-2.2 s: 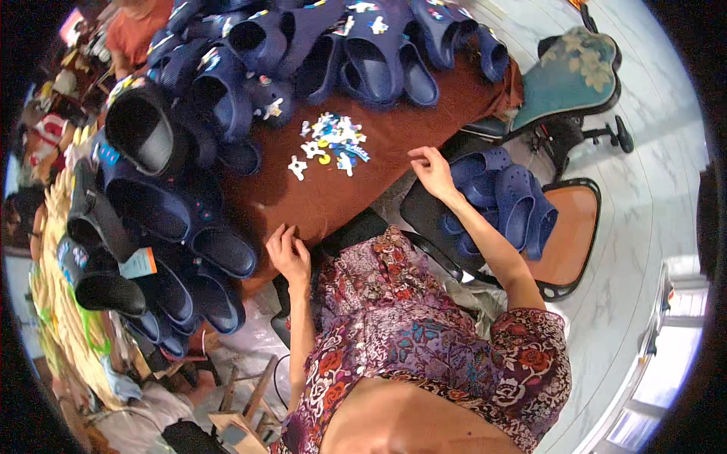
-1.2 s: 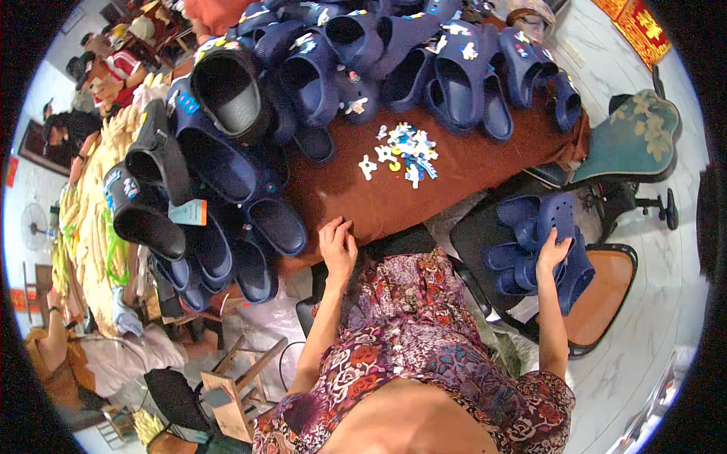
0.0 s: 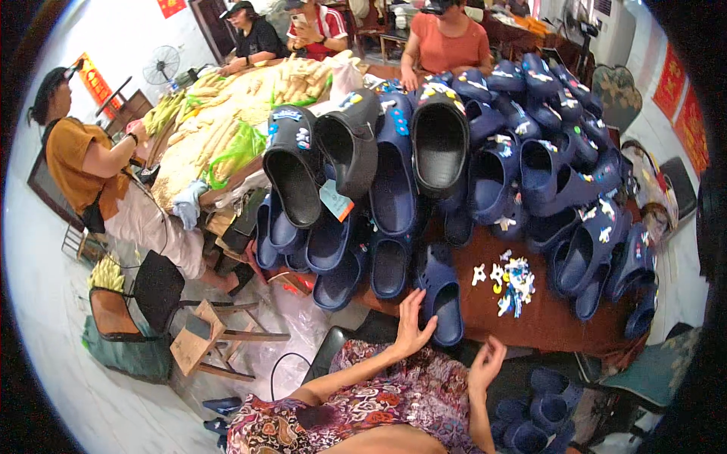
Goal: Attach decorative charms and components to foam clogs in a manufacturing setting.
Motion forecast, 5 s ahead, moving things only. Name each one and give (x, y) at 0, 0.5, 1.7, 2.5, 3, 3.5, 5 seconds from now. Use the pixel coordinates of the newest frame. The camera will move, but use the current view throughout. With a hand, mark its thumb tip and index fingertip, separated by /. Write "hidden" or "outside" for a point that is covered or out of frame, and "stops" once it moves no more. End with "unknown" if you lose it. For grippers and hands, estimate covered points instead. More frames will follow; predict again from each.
white tissue: hidden hidden hidden hidden (494, 360) hidden (491, 425)
left hand: (434, 316)/(423, 291) (408, 331)/(412, 321) (444, 385)/(446, 381) (454, 355)/(461, 352) (444, 322)/(452, 319) stops
right hand: (484, 348)/(488, 341) (457, 412)/(450, 410) (443, 401)/(451, 394) (478, 394)/(482, 392) (507, 368)/(512, 364) unknown

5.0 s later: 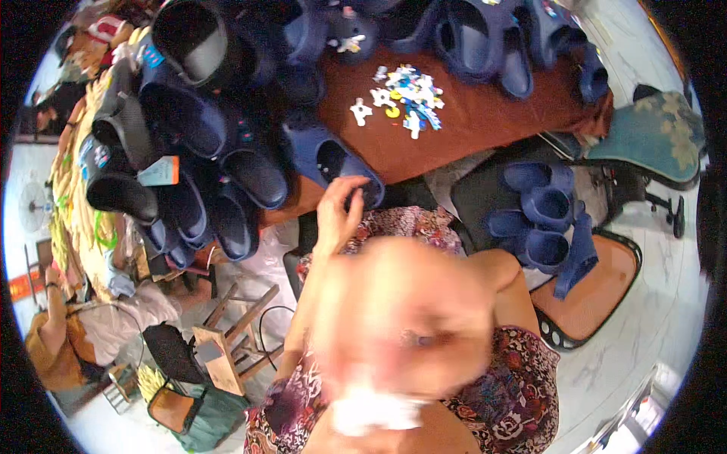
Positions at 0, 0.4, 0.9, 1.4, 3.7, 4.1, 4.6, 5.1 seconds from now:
white tissue: (375, 412) (378, 436) outside hidden hidden hidden hidden hidden
left hand: (356, 193)/(362, 183) (358, 192)/(363, 182) (361, 194)/(366, 182) (364, 195)/(369, 183) (358, 198)/(361, 192) (363, 199)/(360, 188) (375, 220)/(370, 205) (340, 151)/(346, 150)
right hand: (345, 377)/(337, 381) outside outside outside (460, 252)/(462, 254) (453, 186)/(454, 181) (418, 133)/(427, 123) (431, 138)/(435, 131)

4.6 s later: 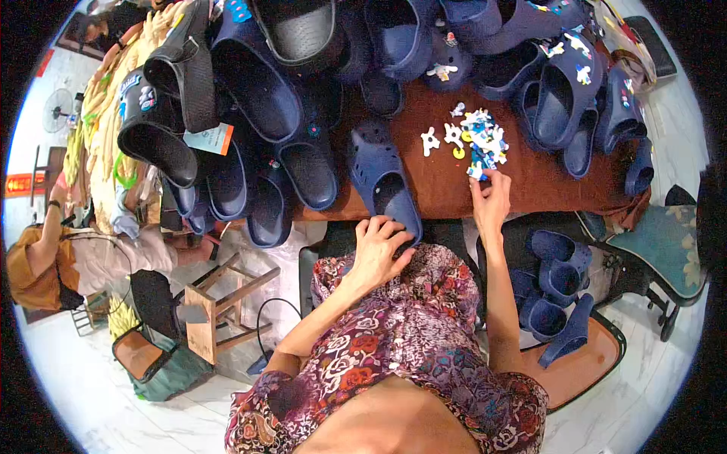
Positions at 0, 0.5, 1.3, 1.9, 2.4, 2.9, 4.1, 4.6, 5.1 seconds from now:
navy foam clog: (383, 182) (382, 181) (391, 215) (390, 218) (393, 216) (393, 214) (390, 206) (388, 207) (397, 219)
white cartoon charm with blue hat: (476, 170) (483, 182) (440, 190) (429, 195) (433, 201) (437, 203) (432, 190) (430, 192) (441, 211)
left hand: (409, 251)/(410, 236) (402, 176)/(404, 174) (395, 222)/(394, 233) (401, 219)/(398, 236) (407, 233)/(407, 229) (409, 236)/(406, 233) (399, 210)/(415, 193) (397, 215)/(411, 203) (412, 240)/(417, 224)
right hand: (475, 180)/(485, 173) (484, 188)/(489, 182) (449, 193)/(448, 179) (439, 195)/(441, 184) (444, 200)/(449, 179) (446, 204)/(449, 178) (440, 191)/(445, 177) (442, 194)/(444, 179) (450, 216)/(457, 209)

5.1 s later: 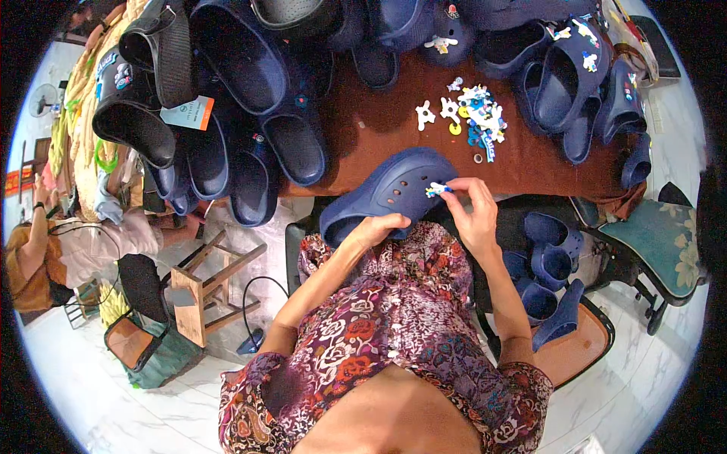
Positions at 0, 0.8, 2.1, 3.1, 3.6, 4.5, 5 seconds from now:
navy foam clog: (389, 196) (383, 215) (385, 207) (386, 201) (388, 198) (381, 183) (382, 182)
white cartoon charm with blue hat: (437, 190) (444, 208) (432, 199) (425, 175) (418, 171) (400, 148) (400, 149)
left hand: (404, 218)/(410, 201) (409, 247)/(398, 241) (397, 232)/(406, 210) (395, 197)/(403, 187) (388, 192)/(398, 182) (383, 183)/(390, 182) (387, 193)/(391, 189)
right hand: (446, 195)/(453, 188) (455, 214)/(458, 211) (440, 199)/(446, 176) (432, 186)/(441, 177) (443, 182)/(448, 171) (489, 165)/(489, 157) (475, 160)/(481, 153)

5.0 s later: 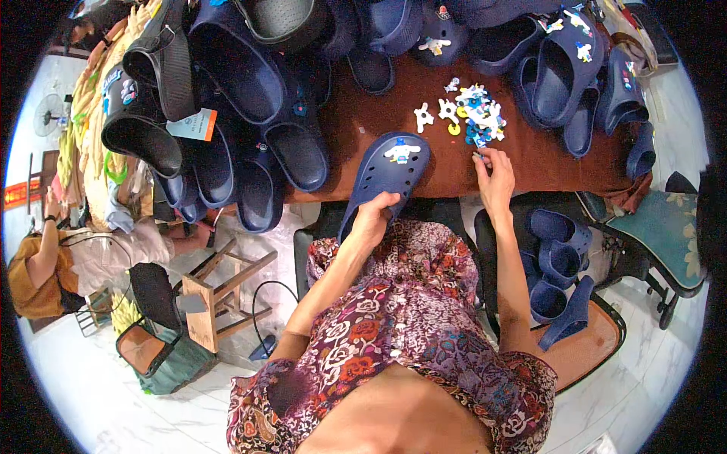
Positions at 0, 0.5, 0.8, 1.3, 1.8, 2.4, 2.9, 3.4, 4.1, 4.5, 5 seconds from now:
navy foam clog: (385, 185) (388, 185) (387, 193) (384, 196) (383, 195) (382, 193) (381, 198) (380, 203) (385, 206) (384, 210) (384, 202)
white cartoon charm with blue hat: (401, 151) (411, 156) (416, 163) (426, 175) (424, 176) (423, 175) (414, 174) (420, 187) (412, 179) (415, 184) (409, 174)
round silver-gray charm: (478, 154) (424, 164) (427, 170) (435, 184) (433, 185) (431, 184) (425, 184) (430, 201) (425, 191) (427, 196) (420, 185)
left hand: (390, 195)/(394, 192) (402, 203)/(402, 193) (408, 211)/(404, 192) (410, 224)/(405, 202) (408, 224)/(406, 208) (405, 224)/(401, 200) (403, 223)/(396, 201) (398, 239)/(395, 209) (400, 232)/(399, 206) (402, 235)/(400, 211) (399, 218)/(400, 201)
right hand: (475, 159)/(481, 152) (429, 170)/(430, 165) (430, 174)/(434, 168) (435, 187)/(441, 153) (431, 186)/(435, 153) (427, 184)/(435, 154) (425, 185)/(437, 162) (427, 199)/(430, 159) (424, 189)/(429, 159) (425, 197)/(428, 166) (419, 186)/(429, 160)

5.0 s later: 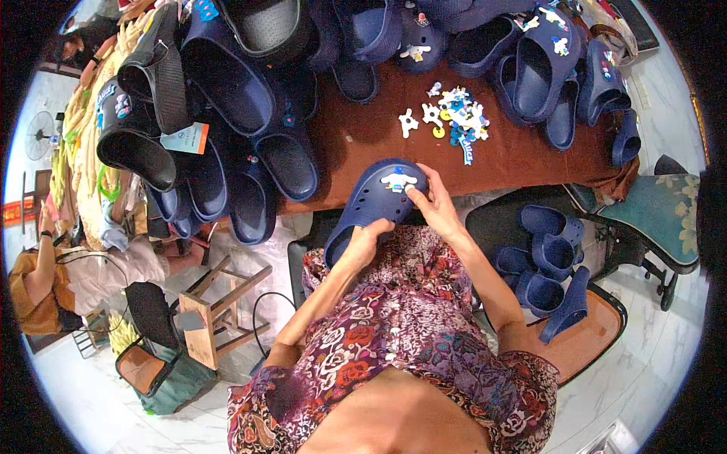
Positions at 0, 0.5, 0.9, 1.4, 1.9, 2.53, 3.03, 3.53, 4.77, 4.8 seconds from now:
navy foam clog: (375, 209) (374, 205) (373, 206) (375, 205) (375, 206) (371, 206) (372, 206) (374, 202) (383, 190) (383, 189)
white cartoon charm with blue hat: (398, 179) (393, 173) (394, 172) (397, 172) (398, 172) (405, 174) (412, 179) (402, 171) (426, 180) (425, 178)
round silver-gray charm: (409, 188) (407, 182) (408, 180) (410, 180) (411, 180) (416, 182) (420, 189) (413, 181) (432, 193) (431, 192)
small blue charm: hidden (455, 142) (444, 149) (444, 153) (406, 192) (411, 194) (413, 201) (407, 192) (424, 202) (423, 200)
left hand: (390, 223)/(390, 207) (385, 212)/(386, 204) (390, 207)/(386, 199) (392, 206)/(387, 196) (394, 206)/(391, 197) (402, 214)/(391, 198) (400, 222)/(391, 202) (393, 207)/(387, 192) (391, 206)/(386, 202) (387, 203)/(384, 201)
right hand: (408, 191)/(416, 165) (454, 158)/(461, 143) (449, 158)/(452, 148) (447, 156)/(450, 149) (413, 200)/(411, 193) (414, 196)/(429, 172) (412, 199)/(422, 158) (407, 193)/(418, 155) (428, 179)/(435, 161) (428, 179)/(435, 162)

